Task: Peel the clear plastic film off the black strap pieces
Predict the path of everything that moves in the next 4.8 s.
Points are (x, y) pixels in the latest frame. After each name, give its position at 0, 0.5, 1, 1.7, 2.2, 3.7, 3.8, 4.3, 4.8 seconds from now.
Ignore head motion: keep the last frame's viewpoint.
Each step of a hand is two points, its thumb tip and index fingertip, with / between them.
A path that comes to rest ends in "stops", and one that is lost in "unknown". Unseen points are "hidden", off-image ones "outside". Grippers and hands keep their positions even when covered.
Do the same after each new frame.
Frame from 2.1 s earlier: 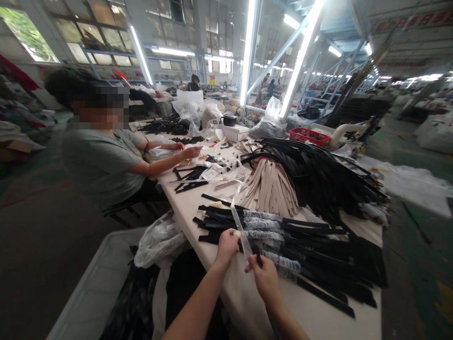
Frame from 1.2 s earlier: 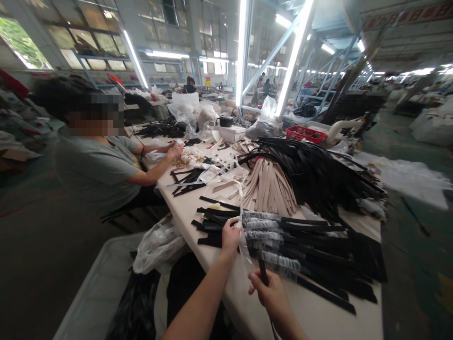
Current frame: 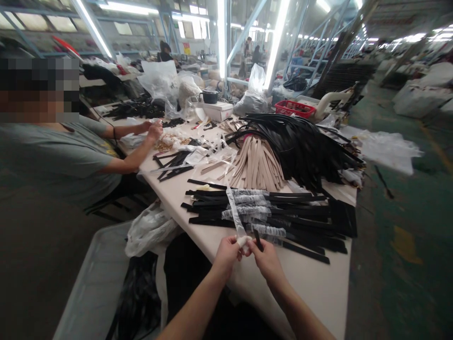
black strap: (269, 279) (266, 293) (271, 296) (256, 265) (251, 262) (253, 283) (253, 284) (252, 281) (255, 284)
clear plastic sleeve: (233, 206) (229, 205) (234, 207) (225, 204) (219, 208) (229, 215) (228, 214) (224, 208) (229, 212)
left hand: (248, 237)/(249, 242) (245, 226)/(247, 231) (250, 236)/(256, 242) (240, 229)/(246, 232) (239, 232)/(245, 235) (240, 243)/(252, 245) (238, 239)/(249, 240) (240, 242)/(248, 243) (244, 244)/(249, 243)
right hand: (250, 241)/(249, 250) (250, 243)/(243, 255) (245, 246)/(242, 259) (247, 253)/(243, 262) (250, 257)/(245, 269) (243, 259)/(242, 273) (244, 258)/(241, 271) stops

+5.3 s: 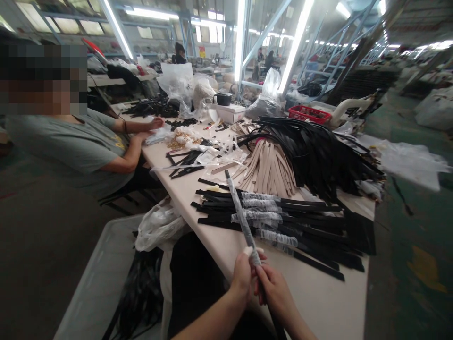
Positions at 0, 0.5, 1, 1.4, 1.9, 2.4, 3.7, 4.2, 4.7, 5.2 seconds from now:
black strap: (265, 293) (264, 284) (241, 262) (250, 279) (257, 242) (271, 201) hidden hidden hidden hidden
clear plastic sleeve: (242, 219) (243, 217) (235, 237) (254, 276) (258, 245) (256, 201) stops
black strap: hidden hidden hidden hidden hidden hidden hidden hidden (272, 203) (269, 227)
clear plastic sleeve: hidden hidden hidden hidden hidden hidden (195, 163) (220, 156) (248, 198) (234, 202)
left hand: (248, 246)/(257, 248) (252, 240)/(256, 239) (230, 192)/(235, 194) (247, 220)/(252, 225) (257, 244)/(262, 244) (242, 212)/(245, 198) (208, 167)/(211, 162) (213, 159)/(217, 156) (251, 202)/(256, 202) (257, 216)/(254, 212)
right hand: (257, 265)/(254, 281) (254, 255)/(250, 261) (244, 261)/(242, 262) (246, 185)/(248, 193) (326, 156)/(317, 159) (335, 200)/(346, 197) unknown

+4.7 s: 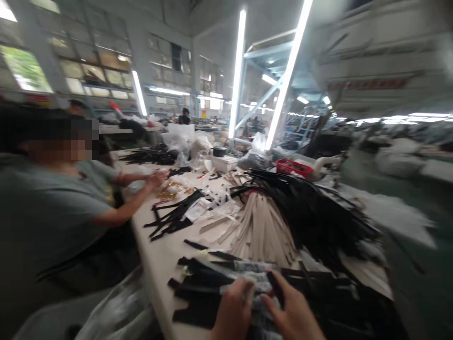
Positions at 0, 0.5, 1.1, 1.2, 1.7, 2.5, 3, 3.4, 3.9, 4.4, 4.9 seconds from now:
black strap: (277, 291) (279, 336) outside outside outside outside outside outside outside outside outside
clear plastic sleeve: (248, 281) (231, 289) (219, 302) (219, 307) (232, 305) (201, 307) (231, 301) (227, 301) (218, 313) (204, 312) (221, 318)
left hand: (252, 290)/(258, 288) (261, 318)/(257, 307) outside outside outside outside outside outside outside outside outside
right hand: (269, 295)/(269, 276) (274, 325)/(269, 325) outside outside outside outside outside outside outside outside outside

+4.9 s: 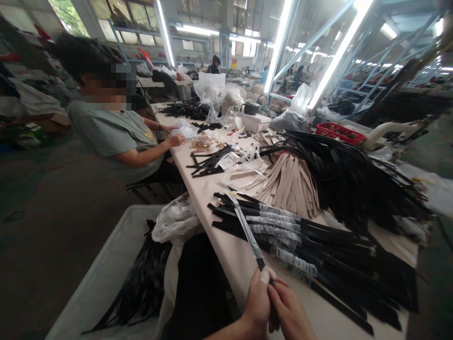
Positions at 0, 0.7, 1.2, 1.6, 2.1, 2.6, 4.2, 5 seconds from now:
black strap: (273, 307) (274, 307) (274, 309) (279, 311) (274, 290) (276, 304) (274, 295) (263, 293)
clear plastic sleeve: (246, 228) (240, 223) (247, 226) (255, 230) (258, 230) (250, 223) (258, 245) (263, 293)
left hand: (264, 266)/(274, 276) (258, 256)/(265, 263) (264, 263)/(276, 273) (268, 264)/(281, 271) (268, 256)/(279, 270) (269, 261)/(279, 272) (263, 255)/(271, 259) (259, 210)/(265, 215)
right hand: (268, 288)/(265, 304) (269, 293)/(265, 310) (270, 289)/(264, 306) (274, 282)/(268, 298) (272, 286)/(266, 295) (275, 288)/(267, 306) (278, 300)/(268, 289) (271, 224)/(270, 216)

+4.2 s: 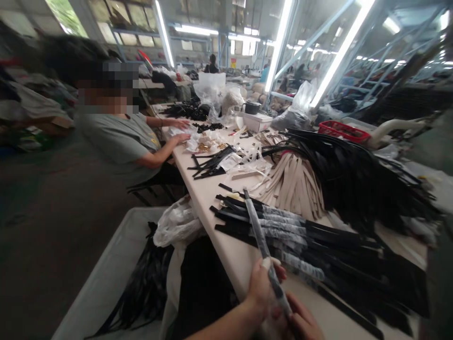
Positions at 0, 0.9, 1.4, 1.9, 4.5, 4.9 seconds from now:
black strap: (283, 304) (273, 304) (286, 250) (311, 220) hidden hidden
clear plastic sleeve: (264, 250) (273, 304) (275, 267) (294, 214) hidden hidden
clear plastic sleeve: hidden hidden hidden hidden (263, 205) (259, 215)
left hand: (270, 261)/(278, 265) (266, 214)/(272, 220) (286, 254)/(289, 264) (293, 223)/(293, 209) (271, 222)/(271, 224) (266, 234)/(265, 231)
right hand: (288, 310)/(275, 297) (279, 230)/(277, 220) (417, 176)/(399, 175) unknown

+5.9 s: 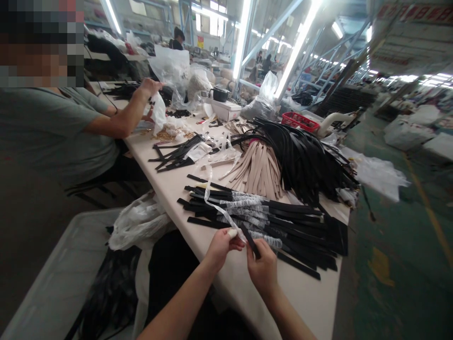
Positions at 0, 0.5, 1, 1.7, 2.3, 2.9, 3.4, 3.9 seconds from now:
black strap: (263, 274) (263, 296) (264, 301) (285, 321) (278, 323) (275, 319) (279, 323) (284, 322)
clear plastic sleeve: (218, 208) (228, 205) (231, 210) (234, 218) (229, 214) (227, 213) (226, 208) (241, 214)
left hand: (240, 233)/(243, 235) (242, 235)/(244, 236) (242, 237)/(243, 239) (251, 234)/(253, 233) (264, 255)/(266, 258) (263, 251)/(263, 253) (250, 233)/(252, 237) (259, 254)/(258, 262)
right hand: (250, 246)/(246, 246) (246, 238)/(244, 246) (247, 238)/(244, 247) (273, 266)/(271, 279) (270, 257)/(266, 262) (267, 249)/(263, 254) (264, 265)/(251, 291) (257, 263)/(250, 288)

